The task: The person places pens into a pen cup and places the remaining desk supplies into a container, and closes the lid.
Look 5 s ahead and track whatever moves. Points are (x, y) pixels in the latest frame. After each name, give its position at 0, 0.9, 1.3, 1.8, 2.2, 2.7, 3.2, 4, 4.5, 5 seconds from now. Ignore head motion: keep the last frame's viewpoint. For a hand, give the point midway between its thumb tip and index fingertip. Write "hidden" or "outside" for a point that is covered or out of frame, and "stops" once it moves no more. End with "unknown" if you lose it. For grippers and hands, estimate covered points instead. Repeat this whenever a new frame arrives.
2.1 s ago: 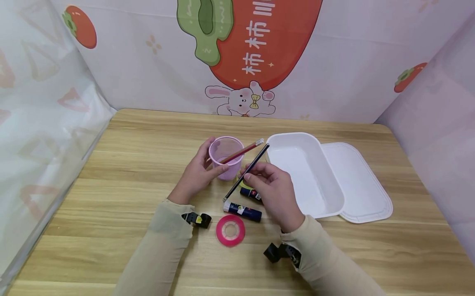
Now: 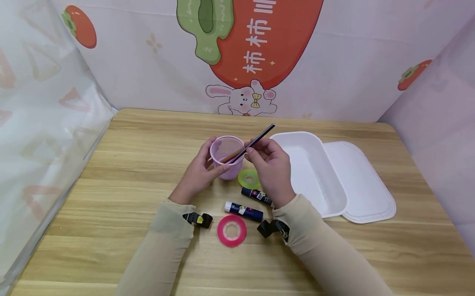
dark blue pencil: (249, 147) (243, 156) (244, 154) stops
right hand: (249, 145) (249, 151) (253, 152) (263, 157) (284, 159) (303, 159) (328, 153) (345, 154) (341, 157) (328, 158)

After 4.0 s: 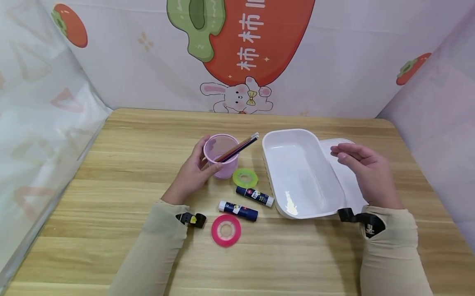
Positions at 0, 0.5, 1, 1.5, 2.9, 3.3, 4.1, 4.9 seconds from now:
right hand: (340, 152) (337, 155) (325, 156) stops

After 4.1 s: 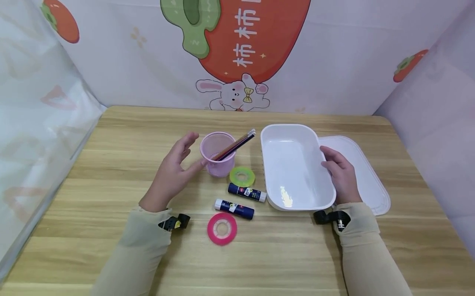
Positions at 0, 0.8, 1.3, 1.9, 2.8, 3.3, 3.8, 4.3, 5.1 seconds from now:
blue glue stick with white end: (235, 209) (235, 209) (235, 209) (235, 209) (236, 208) (235, 206) (236, 201) (230, 189) (217, 169)
left hand: (200, 146) (207, 177) (217, 191) (220, 200) (220, 203) (220, 199) (219, 192) (212, 183) (194, 168)

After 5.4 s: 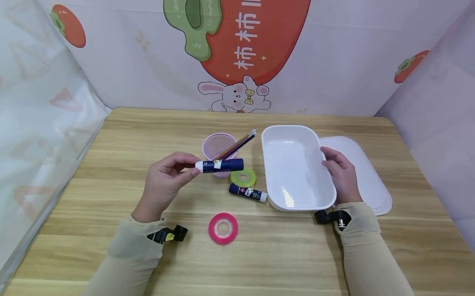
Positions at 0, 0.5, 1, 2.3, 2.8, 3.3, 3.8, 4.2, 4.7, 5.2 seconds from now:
blue glue stick with white end: (220, 165) (229, 162) (250, 165) (276, 179) (284, 187) (292, 192) (295, 195) (296, 198) (299, 191) (301, 181)
left hand: (197, 166) (207, 163) (228, 165) (257, 177) (266, 183) (274, 185) (279, 188) (281, 189) (281, 190) (274, 184)

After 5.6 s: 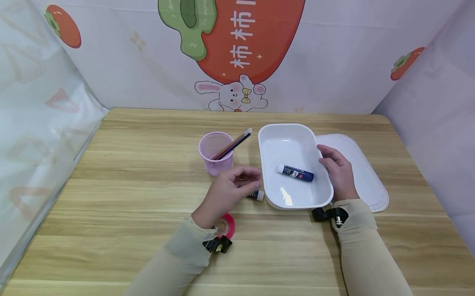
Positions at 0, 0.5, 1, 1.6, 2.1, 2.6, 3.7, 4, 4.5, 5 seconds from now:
blue glue stick with white end: (253, 195) (253, 195) (253, 195) (253, 195) (246, 191) (246, 191) (245, 189) (246, 188) (245, 185) (242, 187)
left hand: (261, 180) (251, 182) (240, 179) (230, 182) (229, 185) (231, 186) (229, 186) (229, 185) (228, 183) (224, 183)

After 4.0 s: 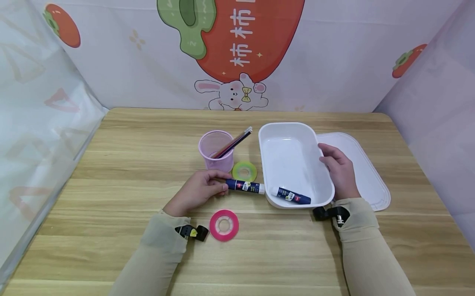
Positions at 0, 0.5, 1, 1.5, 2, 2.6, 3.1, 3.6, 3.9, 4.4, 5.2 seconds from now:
blue glue stick with white end: (245, 187) (244, 184) (241, 185) (241, 184) (243, 182) (256, 187) (269, 189) (283, 192) (286, 192) (283, 194) (298, 174)
left hand: (230, 184) (228, 182) (224, 182) (223, 182) (225, 180) (238, 183) (250, 185) (266, 187) (270, 187) (273, 187) (267, 184)

